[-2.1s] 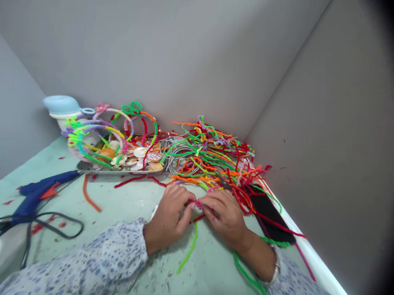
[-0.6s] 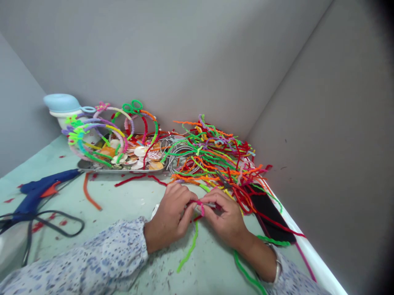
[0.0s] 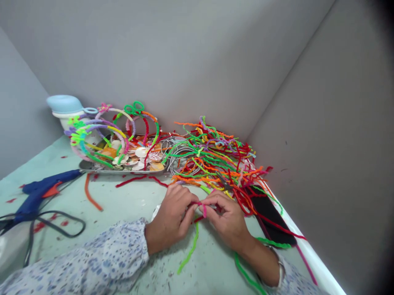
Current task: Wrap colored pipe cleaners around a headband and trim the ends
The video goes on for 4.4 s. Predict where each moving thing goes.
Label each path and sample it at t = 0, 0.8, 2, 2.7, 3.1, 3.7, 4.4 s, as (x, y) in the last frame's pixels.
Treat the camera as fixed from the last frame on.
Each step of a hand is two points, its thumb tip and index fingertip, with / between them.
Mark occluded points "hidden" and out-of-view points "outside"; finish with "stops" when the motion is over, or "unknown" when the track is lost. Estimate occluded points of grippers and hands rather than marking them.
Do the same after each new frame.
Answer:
headband wrapped in multicolored pipe cleaners: (203, 188) (203, 188) (199, 190) (197, 181) (198, 184) (200, 186) (200, 190)
pink pipe cleaner: (204, 208) (205, 209) (200, 208) (186, 236) (204, 211) (215, 238) (224, 199)
left hand: (196, 207)/(200, 208) (196, 206)/(199, 208) (192, 199)/(190, 201) (190, 195)/(189, 196) (195, 202)/(195, 203) (196, 206)/(198, 208) (199, 213)/(202, 215)
right hand: (202, 206)/(201, 207) (202, 205)/(201, 206) (213, 200)/(203, 189) (203, 238)/(187, 229) (210, 205)/(203, 199) (205, 203)/(201, 204) (208, 205)/(215, 218)

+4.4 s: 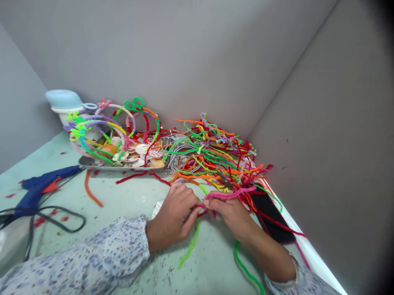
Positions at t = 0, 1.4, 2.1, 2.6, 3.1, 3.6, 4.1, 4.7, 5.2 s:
pink pipe cleaner: (225, 196) (222, 184) (210, 186) (200, 198) (200, 200) (199, 200) (203, 209) (202, 202) (205, 207)
left hand: (199, 209)/(202, 211) (197, 199)/(198, 200) (197, 200)/(199, 201) (197, 201)/(198, 203) (197, 202)/(199, 204) (197, 202)/(198, 203) (198, 205)/(201, 208) (197, 202)/(201, 202) (198, 204)/(203, 205)
right hand: (209, 201)/(215, 214) (205, 200)/(203, 195) (204, 200)/(200, 198) (203, 200)/(201, 201) (203, 200)/(200, 205) (201, 201)/(199, 205) (202, 201)/(210, 217) (204, 199)/(211, 214) (205, 202)/(215, 212)

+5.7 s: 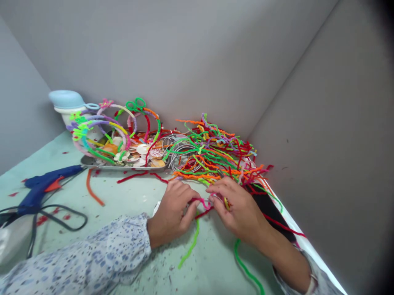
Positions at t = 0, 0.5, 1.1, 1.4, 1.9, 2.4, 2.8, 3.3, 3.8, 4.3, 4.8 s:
headband wrapped in multicolored pipe cleaners: (201, 180) (201, 181) (201, 182) (202, 182) (201, 183) (202, 182) (202, 183) (202, 184) (203, 187) (203, 188) (199, 180)
pink pipe cleaner: (204, 204) (202, 203) (203, 202) (205, 204) (207, 207) (203, 204) (200, 206) (201, 208) (202, 213) (204, 211) (206, 189)
left hand: (198, 203)/(201, 203) (198, 203)/(201, 205) (197, 202)/(200, 203) (198, 202)/(200, 204) (199, 203)/(199, 204) (199, 206)/(198, 207) (200, 207)/(198, 210) (199, 211)/(198, 212) (201, 217)/(201, 217) (202, 214)/(202, 214) (195, 195)/(193, 197)
right hand: (215, 198)/(206, 192) (204, 204)/(203, 201) (205, 203)/(202, 202) (206, 201)/(203, 203) (206, 202)/(201, 206) (210, 209)/(204, 206) (211, 207)/(204, 208) (210, 206)/(203, 212) (208, 211)/(206, 217) (208, 209)/(206, 212) (230, 193)/(224, 194)

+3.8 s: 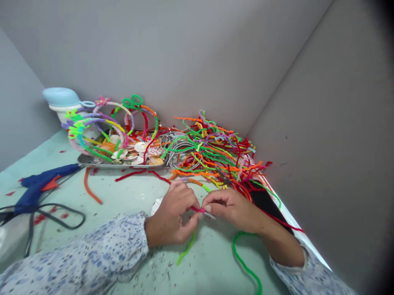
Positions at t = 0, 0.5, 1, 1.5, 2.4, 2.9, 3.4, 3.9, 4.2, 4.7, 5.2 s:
headband wrapped in multicolored pipe cleaners: (201, 184) (201, 186) (196, 177) (196, 176) (201, 176) (203, 177) (202, 185) (202, 184) (201, 187) (201, 184) (198, 177)
pink pipe cleaner: (200, 210) (202, 208) (204, 186) (204, 185) (209, 197) (210, 202) (215, 195) (212, 192) (212, 189) (205, 173) (201, 184)
left hand: (198, 214)/(199, 214) (200, 211)/(200, 211) (192, 193)/(191, 194) (192, 190)/(190, 192) (195, 198)/(198, 200) (199, 203)/(202, 211) (194, 203)/(199, 202) (194, 207)/(206, 204) (194, 208)/(205, 202) (187, 187)/(194, 181) (193, 200)/(197, 197)
right hand: (206, 208)/(204, 214) (206, 206)/(204, 210) (227, 190)/(222, 191) (213, 190)/(211, 181) (212, 192)/(214, 207) (212, 205)/(211, 207) (214, 195)/(214, 203) (212, 192)/(208, 185) (208, 193)/(205, 199) (231, 188)/(225, 188) (205, 199)/(203, 186)

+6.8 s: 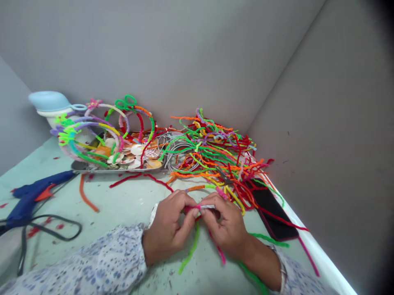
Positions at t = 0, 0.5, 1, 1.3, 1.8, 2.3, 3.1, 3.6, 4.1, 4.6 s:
headband wrapped in multicolored pipe cleaners: (199, 188) (199, 188) (199, 187) (199, 185) (199, 186) (196, 178) stops
pink pipe cleaner: (214, 241) (212, 246) (210, 248) (213, 250) (214, 248) (210, 236) (206, 230) (206, 229) (205, 225) (205, 229)
left hand: (196, 211)/(197, 213) (197, 212)/(204, 208) (197, 211)/(203, 209) (198, 212)/(203, 211) (197, 212)/(203, 212) (196, 205)/(199, 207) (198, 205)/(200, 210) (197, 208)/(200, 210) stops
right hand: (203, 210)/(199, 210) (202, 211)/(201, 214) (203, 210)/(202, 216) (203, 208)/(206, 218) (201, 206)/(207, 217) (207, 201)/(202, 205) (206, 200)/(203, 206) (206, 200)/(203, 204) (204, 200)/(204, 203) (205, 202)/(205, 207)

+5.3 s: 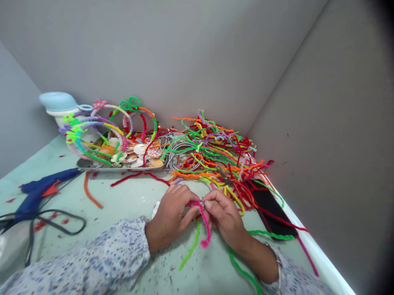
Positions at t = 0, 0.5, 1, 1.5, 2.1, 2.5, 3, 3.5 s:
pink pipe cleaner: (207, 225) (197, 210) (192, 186) (193, 184) (195, 186) (196, 186) (197, 185) (201, 186)
left hand: (200, 206)/(198, 206) (198, 207)/(198, 209) (200, 206)/(196, 211) (199, 204)/(195, 211) (198, 202)/(193, 211) (196, 201)/(191, 213) (198, 201)/(195, 210) (198, 204)/(201, 202)
right hand: (205, 201)/(204, 206) (205, 201)/(204, 207) (203, 204)/(203, 207) (203, 202)/(203, 207) (202, 204)/(203, 211) (200, 207)/(201, 214) (202, 204)/(203, 211) (205, 199)/(205, 207)

